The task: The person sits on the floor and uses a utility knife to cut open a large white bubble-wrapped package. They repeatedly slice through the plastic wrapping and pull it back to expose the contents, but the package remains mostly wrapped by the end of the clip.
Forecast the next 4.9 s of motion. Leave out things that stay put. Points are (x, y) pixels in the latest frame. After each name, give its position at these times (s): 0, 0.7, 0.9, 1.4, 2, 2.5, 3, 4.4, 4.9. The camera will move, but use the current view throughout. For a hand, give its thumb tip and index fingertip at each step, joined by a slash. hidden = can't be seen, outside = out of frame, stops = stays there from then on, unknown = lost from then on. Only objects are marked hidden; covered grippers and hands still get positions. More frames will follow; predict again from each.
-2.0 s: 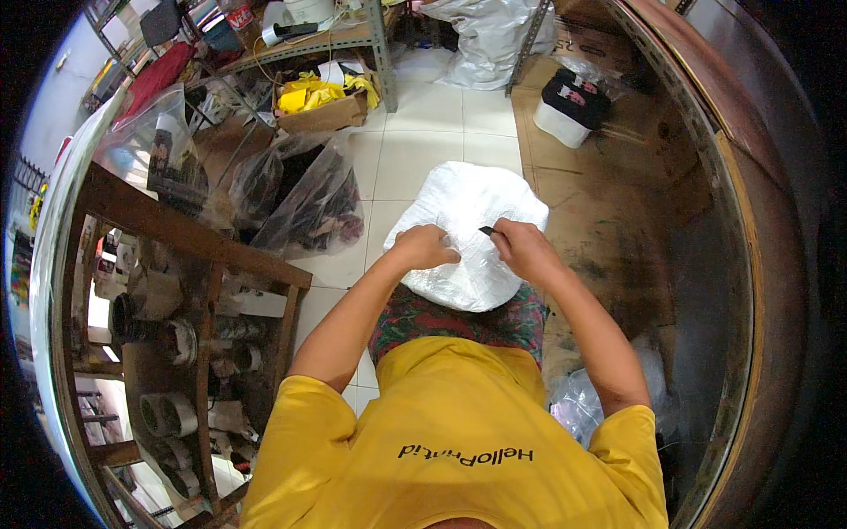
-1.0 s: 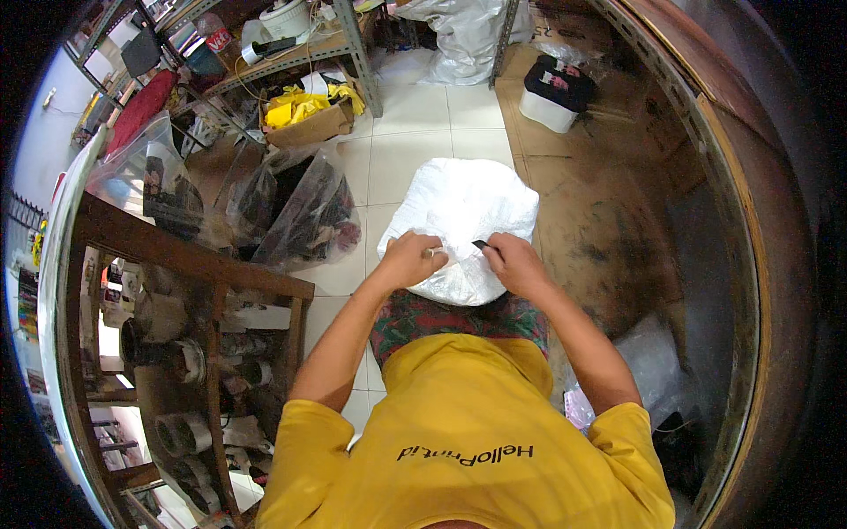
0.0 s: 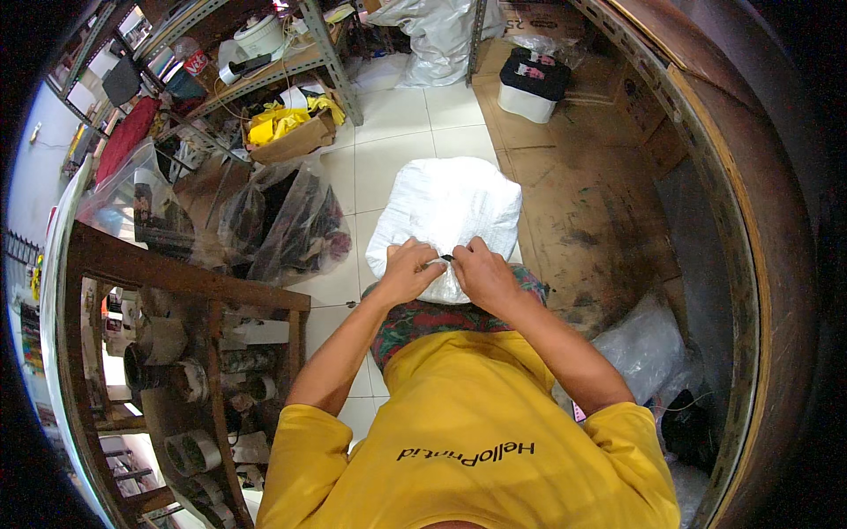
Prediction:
utility knife: (449, 258) (459, 259) (464, 261) (450, 265) (443, 267) (471, 270) (456, 269) (502, 181) (514, 179)
left hand: (444, 268)/(432, 271) (439, 272)/(428, 274) (445, 275)/(431, 269) (443, 276)/(438, 273) (437, 285)/(432, 281) (444, 282)/(439, 275) (440, 279)/(438, 277) (411, 238)/(400, 222) (432, 178)/(400, 163)
right hand: (455, 264)/(460, 260) (465, 267)/(469, 265) (467, 269)/(473, 268) (455, 274)/(460, 270) (450, 274)/(453, 272) (474, 278)/(479, 277) (461, 273)/(466, 270) (481, 183)/(495, 175) (490, 183)/(500, 178)

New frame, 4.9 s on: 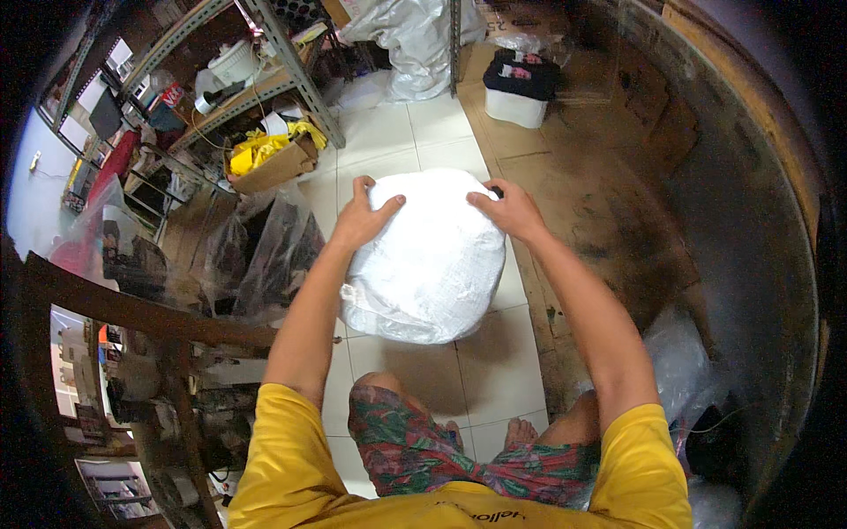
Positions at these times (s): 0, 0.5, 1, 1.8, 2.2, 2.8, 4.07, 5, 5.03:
large white wrapped package: (423, 255) (416, 275) (406, 377) (394, 408) (392, 415) (392, 439) (397, 436) stops
utility knife: (498, 192) (497, 216) (484, 441) (492, 321) (497, 346) (519, 428) (505, 416) stops
left hand: (402, 198)/(368, 185) (384, 227)/(348, 195) (270, 362)/(297, 357) (356, 442)/(320, 442) (363, 456)/(333, 460) (416, 419)/(390, 399) (410, 441)/(376, 422) (424, 456)/(403, 442) (423, 456)/(403, 442)
right hand: (468, 198)/(484, 192) (469, 223)/(476, 206) (454, 450)/(433, 419) (425, 322)/(435, 311) (436, 332)/(456, 326) (479, 423)/(476, 408) (473, 397)/(466, 371) (469, 400)/(465, 391) (470, 400)/(465, 390)

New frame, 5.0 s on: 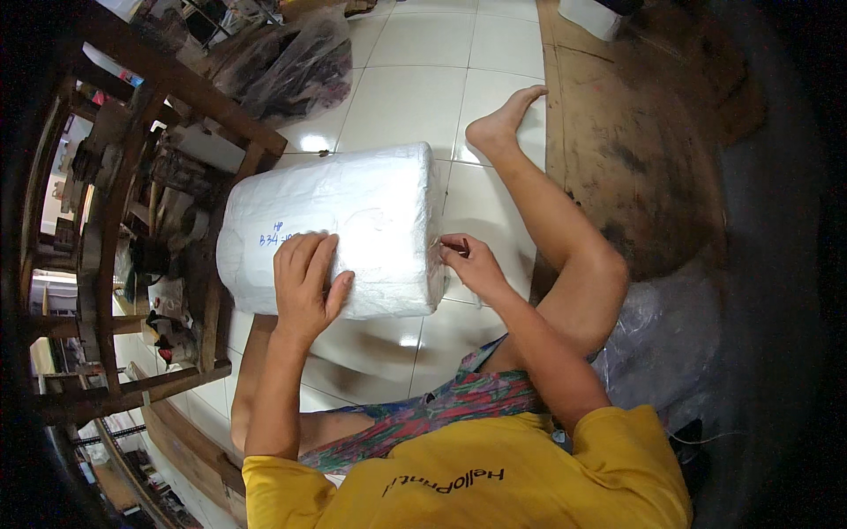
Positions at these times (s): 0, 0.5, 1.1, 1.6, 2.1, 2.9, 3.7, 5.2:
large white wrapped package: (331, 231) (334, 231) (357, 229) (346, 230) (344, 231) (362, 234) (383, 207) (356, 229)
utility knife: (474, 296) (469, 270) hidden hidden hidden hidden (437, 90) (474, 137)
left hand: (349, 273)/(331, 238) (320, 260)/(296, 224) (240, 265)/(256, 261) (266, 286)/(253, 279) (281, 244)/(264, 213) (268, 301)/(278, 275) (380, 325)/(397, 317) (377, 222)/(380, 168)
right hand: (441, 252)/(440, 241) (451, 231)/(446, 222) (459, 194)/(449, 204) (499, 97)/(489, 109) (519, 76)/(506, 96) (506, 98)/(491, 111) (411, 96)/(445, 80) (436, 164)/(432, 120)

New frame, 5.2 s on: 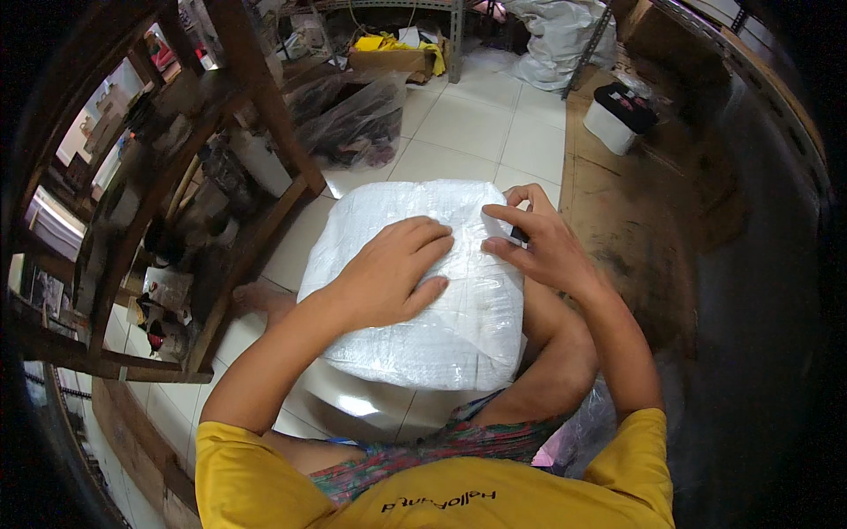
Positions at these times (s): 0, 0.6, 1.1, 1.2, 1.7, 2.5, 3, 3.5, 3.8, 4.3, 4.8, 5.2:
utility knife: (520, 235) (460, 286) (449, 256) (451, 257) (454, 258) (478, 259) (514, 293) (506, 297) (495, 304) (474, 329) (513, 332) (512, 304)
left hand: (440, 283)/(450, 242) (399, 303)/(400, 253) (403, 304)/(395, 247) (405, 306)/(404, 253) (438, 304)/(438, 264) (446, 300)/(429, 272) (433, 268)/(434, 268) (439, 260)/(447, 261) (435, 260)/(443, 260) (433, 261)/(436, 261) (419, 281)/(424, 273) (415, 299)/(423, 289)
right hand: (490, 249)/(492, 215) (437, 310)/(440, 265) (435, 299)/(450, 257) (440, 299)/(454, 259) (457, 297)/(452, 262) (460, 295)/(456, 267) (472, 303)/(470, 265) (467, 282)/(473, 266) (464, 272)/(465, 242) (452, 278)/(448, 247) (488, 294)/(489, 271) (467, 294)/(473, 263)

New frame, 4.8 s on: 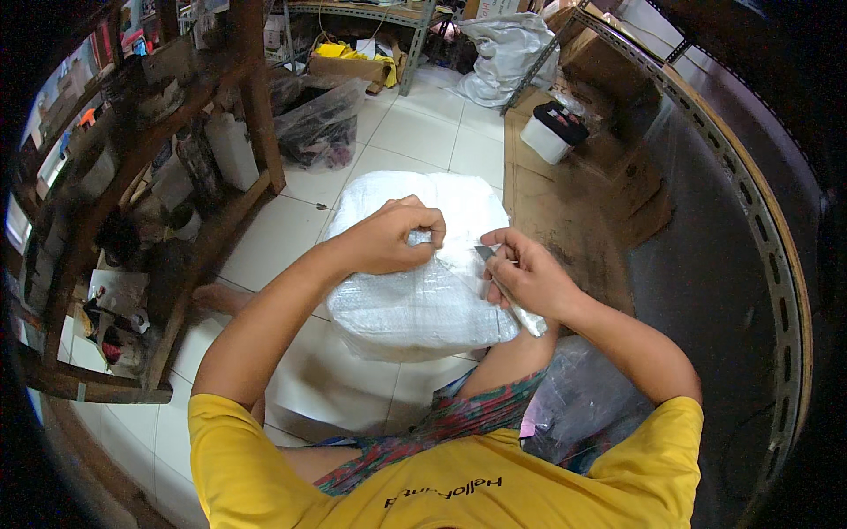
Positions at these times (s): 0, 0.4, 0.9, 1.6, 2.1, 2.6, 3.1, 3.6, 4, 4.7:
utility knife: (511, 291) (505, 270) (463, 247) (483, 264) (485, 274) (561, 291) (539, 418) (486, 285) (467, 282) (476, 260)
left hand: (428, 253)/(433, 246) (425, 270)/(431, 261) (412, 274)/(423, 261) (449, 299)/(447, 277) (455, 303)/(441, 286) (454, 298)/(444, 294) (454, 289)/(452, 287) (455, 283)/(449, 286) (447, 275)/(441, 282) (441, 287)/(432, 280)
right hand: (490, 260)/(483, 244) (468, 264)/(467, 239) (452, 280)/(443, 257) (473, 287)/(462, 270) (481, 310)/(470, 280) (517, 253)/(516, 254) (533, 403)/(510, 368) (486, 288)/(495, 284) (474, 287)/(484, 283) (476, 282)/(458, 257)

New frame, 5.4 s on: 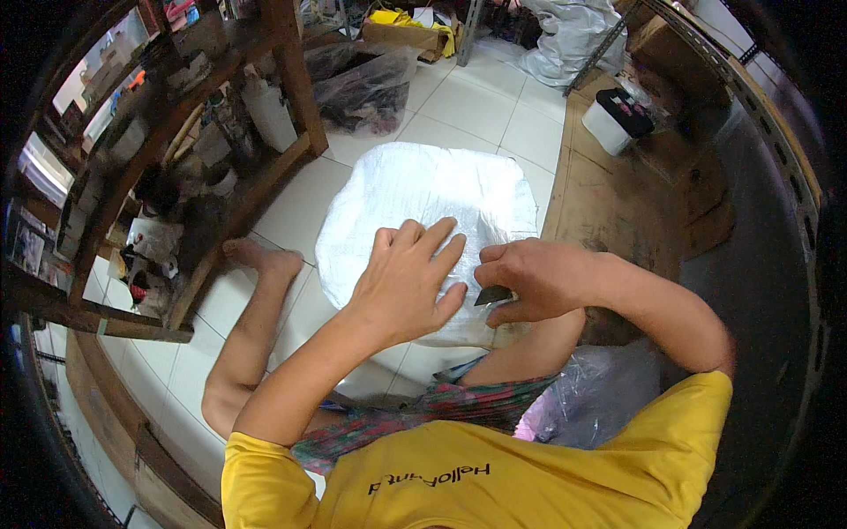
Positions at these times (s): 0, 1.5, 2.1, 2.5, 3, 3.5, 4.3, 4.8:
utility knife: (494, 295) (505, 293) (509, 295) (498, 281) (492, 279) (502, 294) (549, 281) hidden
left hand: (456, 285)/(459, 235) (515, 243)/(525, 248) (512, 237)/(532, 240) (514, 232)/(529, 243) (515, 230)/(530, 241) (523, 217)/(539, 235) (512, 246)/(527, 226) (461, 211)/(457, 191)
right hand: (498, 321)/(493, 291) (520, 323)/(526, 315) (521, 320)/(519, 310) (515, 311)/(514, 302) (510, 310)/(509, 297) (516, 318)/(515, 306) (509, 288)/(538, 260) (496, 252)/(520, 207)

